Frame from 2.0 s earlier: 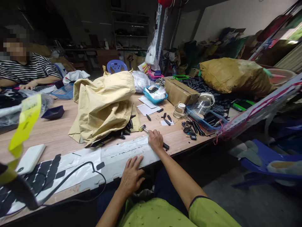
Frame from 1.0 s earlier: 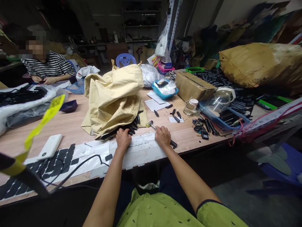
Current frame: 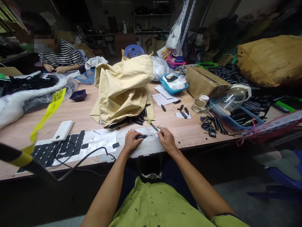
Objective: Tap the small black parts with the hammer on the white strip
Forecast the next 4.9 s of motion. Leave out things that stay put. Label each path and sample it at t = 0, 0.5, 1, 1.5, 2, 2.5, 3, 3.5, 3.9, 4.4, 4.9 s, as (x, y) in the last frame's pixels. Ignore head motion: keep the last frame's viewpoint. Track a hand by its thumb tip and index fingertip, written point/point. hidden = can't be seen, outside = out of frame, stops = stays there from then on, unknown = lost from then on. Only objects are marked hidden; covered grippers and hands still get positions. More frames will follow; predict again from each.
small hammer with yellow face and black grip: (162, 134) (157, 144) (165, 132) (169, 129) (168, 129) (168, 129) (168, 129) (169, 129) (158, 142) (157, 145) (171, 130)
left hand: (141, 138)/(143, 136) (142, 138)/(144, 136) (142, 138)/(143, 136) (144, 141)/(144, 139) (156, 161)/(156, 155) (137, 126)/(139, 125) (143, 139)/(143, 137) (141, 139)/(141, 137) (141, 139)/(142, 137) (141, 139)/(142, 137) (143, 141)/(143, 139)
right hand: (159, 131)/(155, 126) (154, 142)/(148, 137) (163, 131)/(158, 126) (164, 126)/(162, 122) (164, 125)/(162, 122) (163, 126)/(162, 122) (163, 125)/(162, 122) (164, 125)/(162, 121) (155, 140)/(150, 136) (155, 144)/(149, 139) (166, 126)/(163, 122)

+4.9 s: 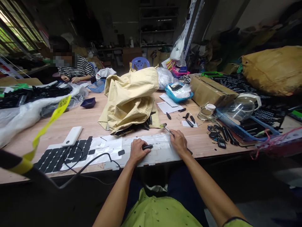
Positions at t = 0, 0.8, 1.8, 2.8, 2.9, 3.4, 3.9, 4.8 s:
small hammer with yellow face and black grip: (176, 138) (175, 137) (173, 136) (165, 149) (162, 153) (164, 154) (173, 136) (172, 137)
small black oblong part: hidden hidden (144, 132) (149, 144) (148, 144) (148, 144) (148, 144) hidden
left hand: (148, 149)/(148, 146) (157, 179)/(159, 173) (142, 134)/(143, 132) (147, 146)/(149, 143) (147, 146)/(149, 144) (148, 146)/(150, 143) (148, 145)/(149, 143) (162, 171)/(161, 163)
right hand: (171, 134)/(168, 130) (170, 133)/(169, 130) (168, 133)/(167, 130) (162, 148)/(157, 143) (159, 151)/(153, 146) (162, 152)/(156, 147) (169, 132)/(166, 129) (167, 133)/(166, 129)

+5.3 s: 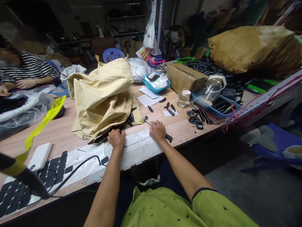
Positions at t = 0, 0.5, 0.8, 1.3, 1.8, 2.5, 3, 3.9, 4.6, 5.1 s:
small hammer with yellow face and black grip: (157, 129) (158, 128) (153, 136) (148, 146) (150, 145) (159, 131) (158, 131) (155, 132) (158, 132) (148, 145)
small black oblong part: hidden hidden hidden hidden hidden hidden hidden (131, 116) (134, 140) (134, 140)
left hand: (123, 131)/(121, 132) (133, 142)/(133, 140) (134, 142)/(133, 139) (134, 141)/(134, 139) (134, 141)/(134, 139) (133, 141)/(133, 140) (151, 171)/(153, 165) (133, 117)/(131, 118) (134, 142)/(134, 140) (135, 141)/(135, 140)
right hand: (152, 126)/(151, 124) (153, 125)/(151, 123) (150, 135)/(145, 132) (145, 145)/(139, 142) (147, 144)/(142, 141) (152, 129)/(151, 126) (152, 128)/(151, 126) (150, 129)/(149, 127) (153, 128)/(150, 125) (144, 144)/(138, 140)

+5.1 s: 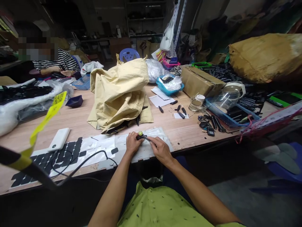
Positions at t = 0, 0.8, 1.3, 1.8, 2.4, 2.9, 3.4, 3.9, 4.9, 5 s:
small hammer with yellow face and black grip: (155, 143) (165, 130) (164, 129) (164, 130) (163, 129) (164, 129) (158, 141) (157, 142) (165, 133) (165, 133)
small black oblong part: (141, 137) (141, 138) (148, 154) hidden hidden hidden hidden hidden hidden hidden
left hand: (141, 139)/(141, 137) (142, 139)/(141, 137) (149, 156)/(150, 153) (155, 160)/(154, 155) (136, 124)/(135, 125) (140, 137)/(140, 136) (141, 138)/(141, 136) (141, 137)/(142, 135) (138, 134)/(141, 136) (138, 134)/(141, 136)
right hand: (151, 142)/(145, 138) (160, 128)/(157, 124) (159, 126)/(158, 123) (159, 126)/(157, 123) (158, 126)/(156, 124) (159, 126)/(158, 123) (155, 138)/(150, 136) (154, 140)/(149, 137) (159, 130)/(157, 127) (159, 130)/(157, 127)

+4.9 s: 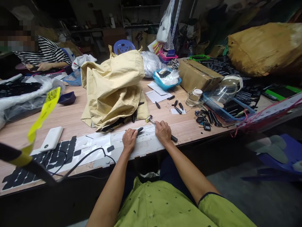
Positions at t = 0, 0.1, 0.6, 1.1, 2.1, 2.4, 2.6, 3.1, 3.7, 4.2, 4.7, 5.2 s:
small hammer with yellow face and black grip: (162, 129) (162, 129) (162, 128) (161, 129) (161, 128) (153, 137) (152, 139) (155, 139) (163, 128) (162, 129) (161, 128) (159, 128)
small black oblong part: hidden hidden hidden (131, 118) (139, 130) (139, 131) (140, 131) (139, 131) (139, 128) (139, 129) hidden hidden
left hand: (135, 131)/(138, 132) (135, 130)/(138, 132) (153, 165)/(153, 159) (132, 120)/(130, 120) (137, 133)/(138, 131) (138, 134)/(138, 132) (138, 134)/(138, 132) (138, 134)/(139, 132) (135, 129)/(137, 133) (133, 129)/(135, 135) (148, 164)/(146, 164) (150, 167)/(147, 161)
right hand: (156, 126)/(154, 123) (156, 126)/(154, 123) (156, 125)/(154, 123) (155, 125)/(153, 123) (157, 126)/(153, 122) (150, 135)/(145, 132) (149, 137)/(144, 133) (152, 136)/(147, 133) (157, 125)/(155, 122) (157, 125)/(155, 122) stops

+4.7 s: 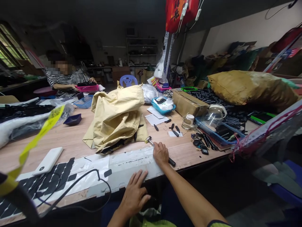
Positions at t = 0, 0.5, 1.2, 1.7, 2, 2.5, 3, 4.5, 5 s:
small hammer with yellow face and black grip: (160, 151) (159, 151) (158, 151) (160, 152) (160, 151) (164, 151) (153, 166) (160, 151) (160, 151)
small black oblong part: hidden hidden (132, 137) (136, 158) (137, 162) (139, 159) (137, 158) (144, 172) hidden
left hand: (147, 197)/(145, 197) (150, 201)/(147, 192) (133, 138)/(131, 140) (133, 160)/(135, 160) (136, 163)/(137, 159) (138, 161)/(138, 158) (138, 160)/(139, 157) (145, 174)/(147, 171) (153, 206)/(152, 193)
right hand: (155, 147)/(153, 144) (155, 147)/(152, 144) (154, 148)/(151, 144) (155, 148)/(152, 145) (155, 147)/(153, 144) (158, 147)/(155, 144) (150, 166)/(143, 160) (154, 147)/(152, 144) (153, 147)/(152, 144)

